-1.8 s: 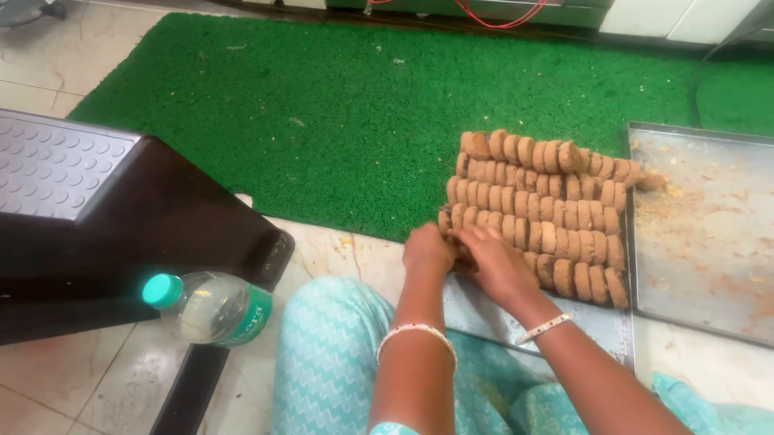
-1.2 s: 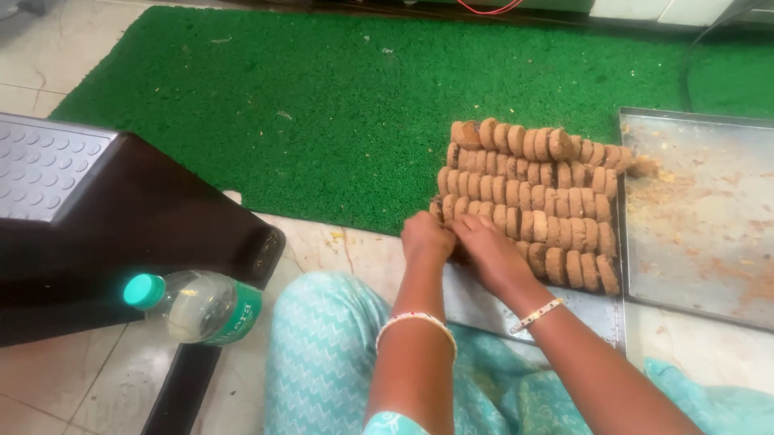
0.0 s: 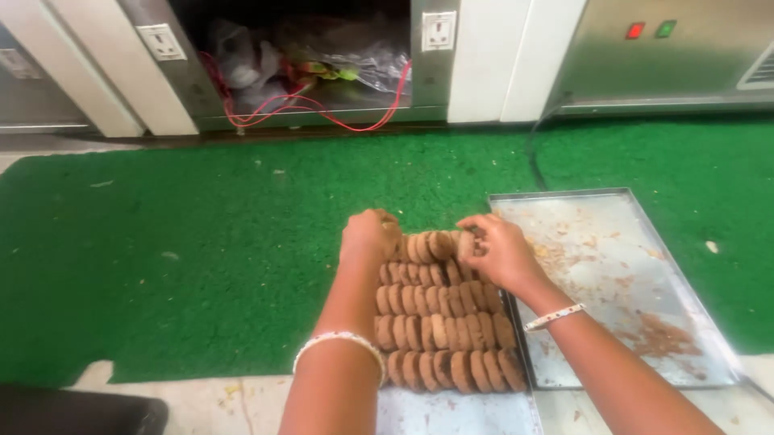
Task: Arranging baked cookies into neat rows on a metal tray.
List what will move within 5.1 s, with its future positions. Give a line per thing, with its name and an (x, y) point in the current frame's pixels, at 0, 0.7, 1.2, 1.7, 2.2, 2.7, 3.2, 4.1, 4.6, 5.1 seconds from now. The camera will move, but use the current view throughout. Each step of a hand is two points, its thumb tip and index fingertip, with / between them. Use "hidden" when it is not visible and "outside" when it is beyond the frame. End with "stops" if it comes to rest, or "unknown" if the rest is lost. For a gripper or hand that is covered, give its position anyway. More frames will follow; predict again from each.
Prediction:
bunch of round brown cookies: (467, 245) (453, 233) (450, 235) (442, 238) (470, 238) (485, 232) (476, 240) (470, 237) (452, 251) (452, 251)
bunch of round brown cookies: (402, 369) (402, 369) (402, 369) (402, 369) (402, 369) (402, 369) (402, 369) (402, 369) (402, 369) (371, 373)
left hand: (389, 228)/(392, 225) (434, 221)/(431, 224) (440, 226)/(433, 226) (441, 230)/(429, 218) (473, 231)/(447, 205) (471, 235)/(475, 203) (457, 242)/(464, 223) (460, 252)/(463, 219) (378, 307)/(372, 273) (362, 350)/(360, 332)
right hand: (464, 255)/(460, 223) (470, 242)/(449, 223) (466, 240)/(447, 226) (488, 258)/(448, 212) (468, 260)/(455, 212) (492, 234)/(504, 222) (479, 232)/(490, 240) (476, 238)/(478, 235) (445, 283)/(444, 269) (388, 387)/(370, 356)

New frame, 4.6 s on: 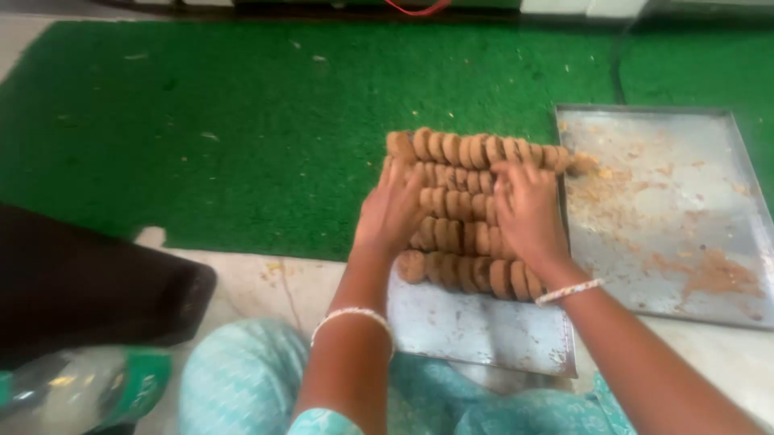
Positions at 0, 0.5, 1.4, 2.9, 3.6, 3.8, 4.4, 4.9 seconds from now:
bunch of round brown cookies: (421, 267) (416, 258) (427, 267) (483, 208) (536, 143) (558, 134) (530, 142) (531, 142)
left hand: (422, 203)/(419, 168) (401, 245)/(399, 228) (413, 259)/(409, 241) (478, 189)/(452, 191) (508, 149)/(508, 116) (500, 149)/(524, 108) (513, 139)/(517, 136) (518, 141)/(518, 131)
right hand: (499, 181)/(499, 167) (426, 276)/(412, 247) (444, 275)/(417, 248) (473, 229)/(481, 193) (523, 150)/(532, 132) (548, 135)/(557, 121) (544, 137)/(538, 119) (532, 147)/(542, 118)

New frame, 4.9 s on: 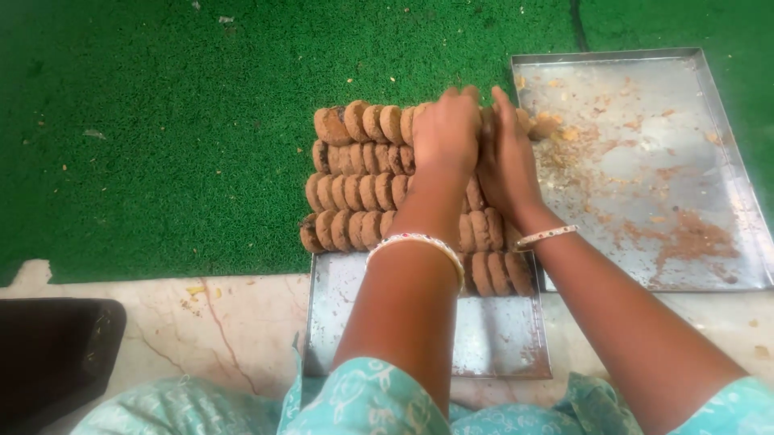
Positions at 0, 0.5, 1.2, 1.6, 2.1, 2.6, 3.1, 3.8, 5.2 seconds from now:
bunch of round brown cookies: (484, 123) (482, 121) (502, 118) (515, 116) (510, 127) (505, 125) (505, 124) (495, 136) (507, 149)
left hand: (469, 122)/(468, 110) (468, 124)/(471, 122) (473, 47)/(465, 78) (514, 100)/(497, 85) (484, 138)/(495, 103) (488, 133)/(495, 105) (484, 138)/(496, 108) (422, 166)/(436, 158) (392, 292)/(383, 281)
right hand: (486, 130)/(495, 92) (487, 109)/(497, 93) (454, 144)/(476, 87) (502, 126)/(529, 84) (510, 125)/(516, 106) (511, 119)/(515, 103) (518, 122)/(516, 105) (501, 127)/(503, 122) (414, 300)/(390, 289)

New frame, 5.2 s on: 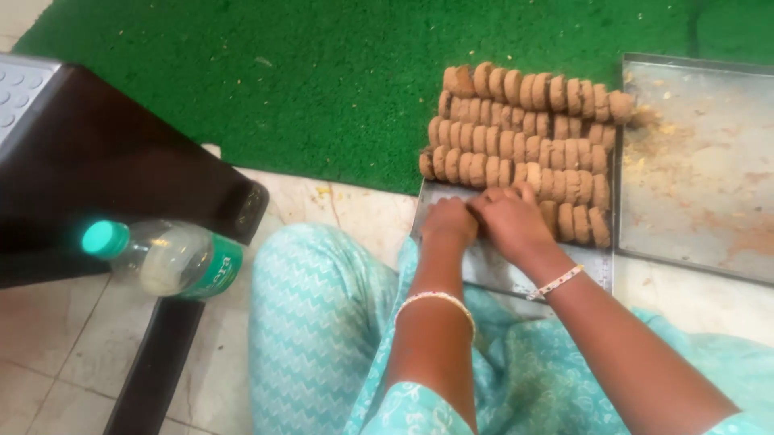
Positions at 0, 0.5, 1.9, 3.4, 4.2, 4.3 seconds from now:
bunch of round brown cookies: (476, 215) (490, 163) (615, 89) (606, 103) (466, 135) (472, 132)
left hand: (466, 217)/(458, 210) (486, 142)/(470, 154) (570, 112)/(616, 75) (549, 112)/(559, 58) (445, 142)/(444, 122) (450, 142)/(445, 132)
right hand: (491, 216)/(472, 204) (494, 180)/(497, 153) (645, 69)/(623, 95) (594, 99)/(614, 86) (461, 143)/(471, 121) (463, 142)/(481, 121)

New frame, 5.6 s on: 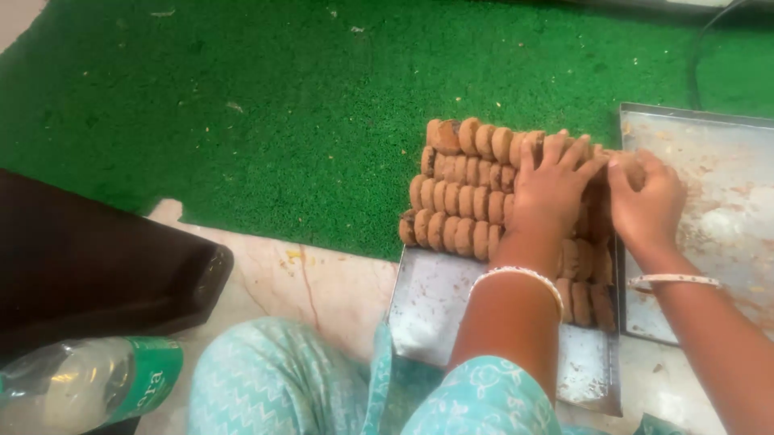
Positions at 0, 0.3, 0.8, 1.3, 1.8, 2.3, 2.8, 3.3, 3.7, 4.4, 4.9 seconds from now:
bunch of round brown cookies: (623, 167) (620, 168) (648, 161) (627, 165) (629, 165) (618, 175) stops
bunch of round brown cookies: (519, 294) (519, 294) (519, 294) (519, 294) (519, 294) (519, 294) (495, 301) (496, 310) (485, 304) (443, 234) (450, 180)
left hand: (569, 192)/(601, 153) (566, 201)/(602, 152) (573, 204)/(599, 150) (604, 175)/(623, 139) (577, 193)/(602, 151) (481, 277)/(484, 257) (482, 326)/(482, 284) (492, 286)/(483, 284) (484, 282)/(475, 281) (441, 210)/(448, 213) (452, 181)/(438, 180)
right hand: (618, 165)/(640, 154) (616, 174)/(636, 159) (658, 165)/(672, 150) (627, 149)/(626, 142) (623, 154)/(635, 146) (516, 248)/(515, 240) (507, 321)/(498, 285) (504, 337)/(487, 285) (493, 330)/(484, 296) (447, 260)/(454, 216) (444, 196)/(456, 154)

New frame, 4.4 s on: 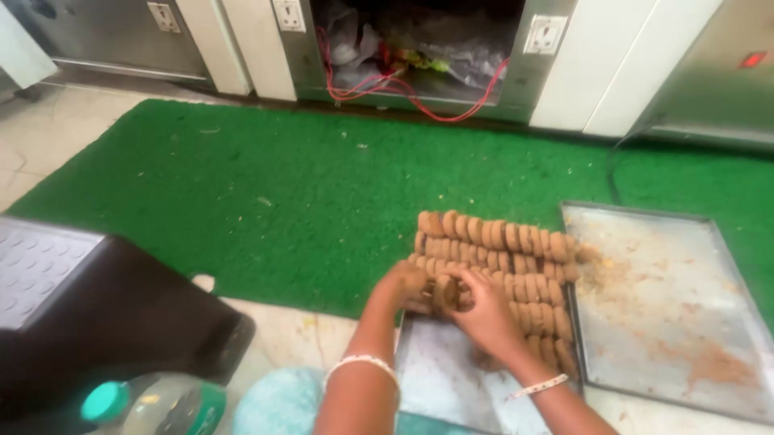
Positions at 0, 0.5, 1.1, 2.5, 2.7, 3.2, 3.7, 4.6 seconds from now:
bunch of round brown cookies: (435, 292) (439, 246) (427, 244) (437, 246) (437, 246) (437, 246) (437, 246) hidden
bunch of round brown cookies: (541, 353) (541, 353) (541, 353) (495, 342) (485, 345) (488, 351) (480, 326) (460, 246)
left hand: (432, 277)/(438, 280) (439, 252)/(428, 252) (423, 249)/(417, 245) (493, 334)/(486, 326) (483, 347)/(470, 335) (486, 344)/(474, 341) (487, 316)/(471, 316) (452, 241)/(444, 233)
right hand: (441, 308)/(444, 274) (434, 261)/(442, 229) (432, 257)/(438, 236) (507, 317)/(503, 310) (500, 338)/(499, 332) (507, 373)/(490, 332) (483, 347)/(487, 317) (458, 251)/(462, 224)

